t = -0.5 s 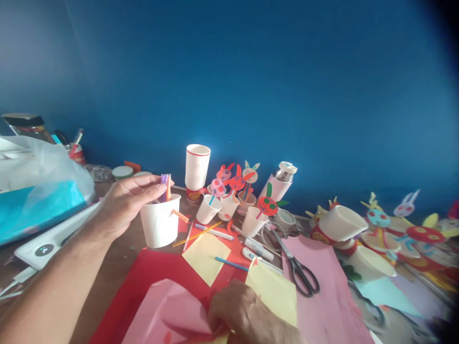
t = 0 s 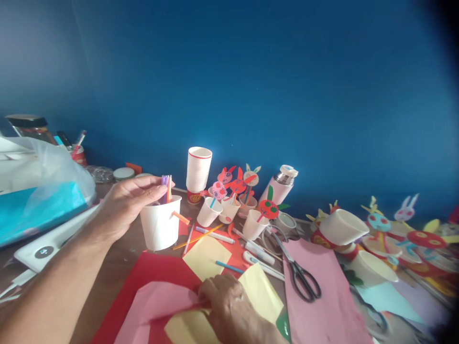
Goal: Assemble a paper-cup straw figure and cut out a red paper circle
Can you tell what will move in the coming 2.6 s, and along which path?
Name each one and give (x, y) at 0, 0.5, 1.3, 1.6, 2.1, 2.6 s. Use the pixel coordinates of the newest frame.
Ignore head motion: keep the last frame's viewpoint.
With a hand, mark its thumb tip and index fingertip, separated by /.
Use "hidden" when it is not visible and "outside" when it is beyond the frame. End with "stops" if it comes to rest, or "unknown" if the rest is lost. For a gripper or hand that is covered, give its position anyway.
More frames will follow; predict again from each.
yellow paper square: (191, 329) (181, 313) (172, 324) (173, 335) outside (207, 316)
red paper sheet: (159, 331) (153, 311) (142, 321) (150, 322) (163, 322) (177, 323)
large pink paper sheet: (154, 302) (128, 312) (118, 328) (127, 330) outside (151, 316)
dark red paper sheet: (131, 289) (131, 289) (111, 304) (113, 324) (134, 315) (124, 327)
folded yellow paper: (261, 290) (261, 290) (261, 290) (269, 322) outside outside
pale yellow paper piece: (207, 257) (207, 257) (199, 256) (207, 274) (206, 288) (206, 288)
blue straw: (229, 268) hidden hidden (243, 288) (246, 299) hidden
right hand: (215, 304)/(202, 301) (191, 295)/(191, 271) (175, 300)/(179, 268) (186, 323)/(189, 293) (205, 340)/(199, 330) (219, 287)/(216, 280)

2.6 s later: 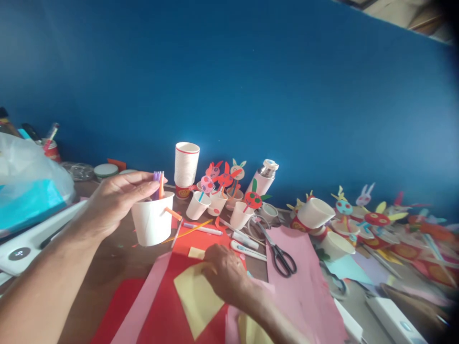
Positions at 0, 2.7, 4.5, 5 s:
paper cup with purple and orange straws: (153, 220) (163, 222) (206, 276) (206, 279)
yellow paper square: (197, 298) (181, 275) (181, 282) (181, 282)
red paper sheet: (169, 308) (153, 290) (155, 300) (155, 300)
large pink paper sheet: (143, 301) (131, 279) (234, 281) (234, 281)
folded yellow paper: (252, 331) (252, 331) (252, 331) (262, 315)
left hand: (160, 181)/(163, 179) (173, 187)/(175, 186) (227, 246)/(224, 242) (229, 247)/(226, 246)
right hand: (208, 272)/(205, 267) (186, 262)/(191, 247) (293, 342)/(285, 331) (300, 341)/(288, 325)

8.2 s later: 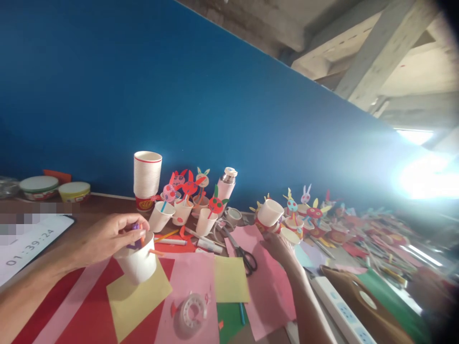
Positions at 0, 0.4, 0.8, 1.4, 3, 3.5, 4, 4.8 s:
paper cup with purple and orange straws: (138, 260) (136, 257) (105, 239) (117, 242) hidden hidden (150, 250) (159, 264)
pink paper sheet with ragged edge: (265, 279) (266, 262) (221, 259) (113, 309) (112, 290) stops
left hand: (150, 229)/(146, 235) (147, 226)/(144, 232) (111, 201)/(116, 190) (125, 202)/(124, 186) unknown
right hand: (264, 242)/(266, 242) (272, 231)/(271, 234) (242, 228)/(237, 232) (146, 285)/(151, 284) (188, 246)/(191, 250) (178, 246)/(185, 247) (185, 242)/(187, 248) (154, 268)/(166, 238)

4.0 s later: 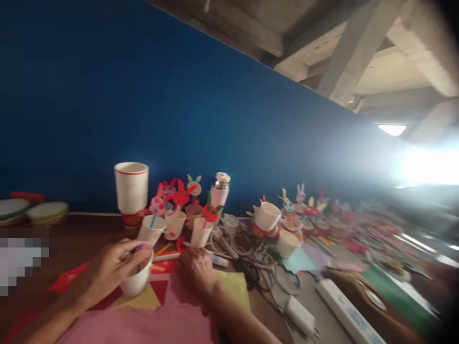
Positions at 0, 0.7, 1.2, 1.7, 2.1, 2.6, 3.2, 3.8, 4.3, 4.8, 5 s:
paper cup with purple and orange straws: (136, 275) (146, 293) (149, 290) (161, 270) (160, 271) (154, 280) (154, 281) (154, 282) (155, 278) stops
cup figure with pink rabbit face: (151, 230) (151, 230) (151, 230) (151, 231) (150, 231) (108, 228) (81, 215) (79, 213) (74, 213) stops
left hand: (151, 250)/(151, 249) (161, 256)/(168, 259) (154, 251)/(158, 244) unknown
right hand: (178, 259)/(181, 266) (141, 298)/(155, 260) (150, 288)/(157, 252) (162, 265)/(168, 237) (161, 266)/(168, 238) (157, 274)/(165, 242) (157, 275)/(164, 243) (157, 275)/(165, 245) (159, 274)/(167, 244) (164, 266)/(168, 245) (164, 266)/(167, 246)

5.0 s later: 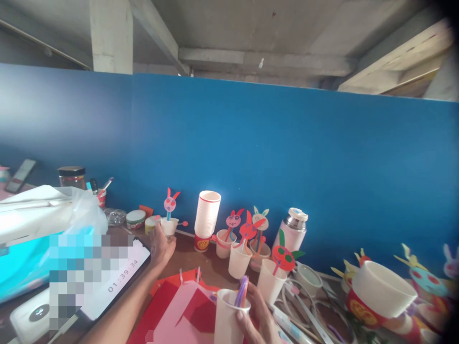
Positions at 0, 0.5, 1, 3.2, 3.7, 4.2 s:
paper cup with purple and orange straws: (230, 318) (230, 320) (230, 321) (227, 328) stops
left hand: (173, 227)/(166, 219) (172, 236)/(161, 219) (173, 234)/(164, 217) (237, 262)/(237, 258) (241, 262)/(241, 257) (241, 271)/(240, 255)

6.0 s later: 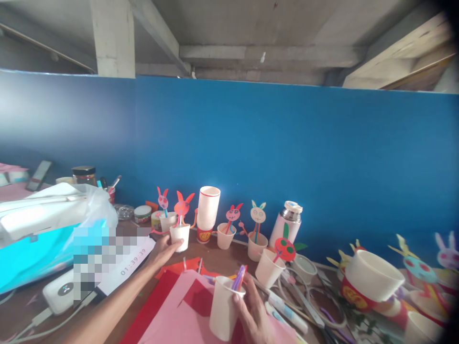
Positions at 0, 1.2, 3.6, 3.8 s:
paper cup with purple and orange straws: (226, 308) (226, 307) (214, 324) (216, 325)
cup figure with green-eared red face: (269, 269) (269, 269) (243, 253) (244, 251)
left hand: (181, 239)/(181, 237) (174, 241)/(170, 232) (245, 259)/(240, 252) (246, 256)/(239, 250)
right hand: (238, 293)/(240, 275) (238, 292)/(238, 274) outside/(222, 317) outside/(221, 311)

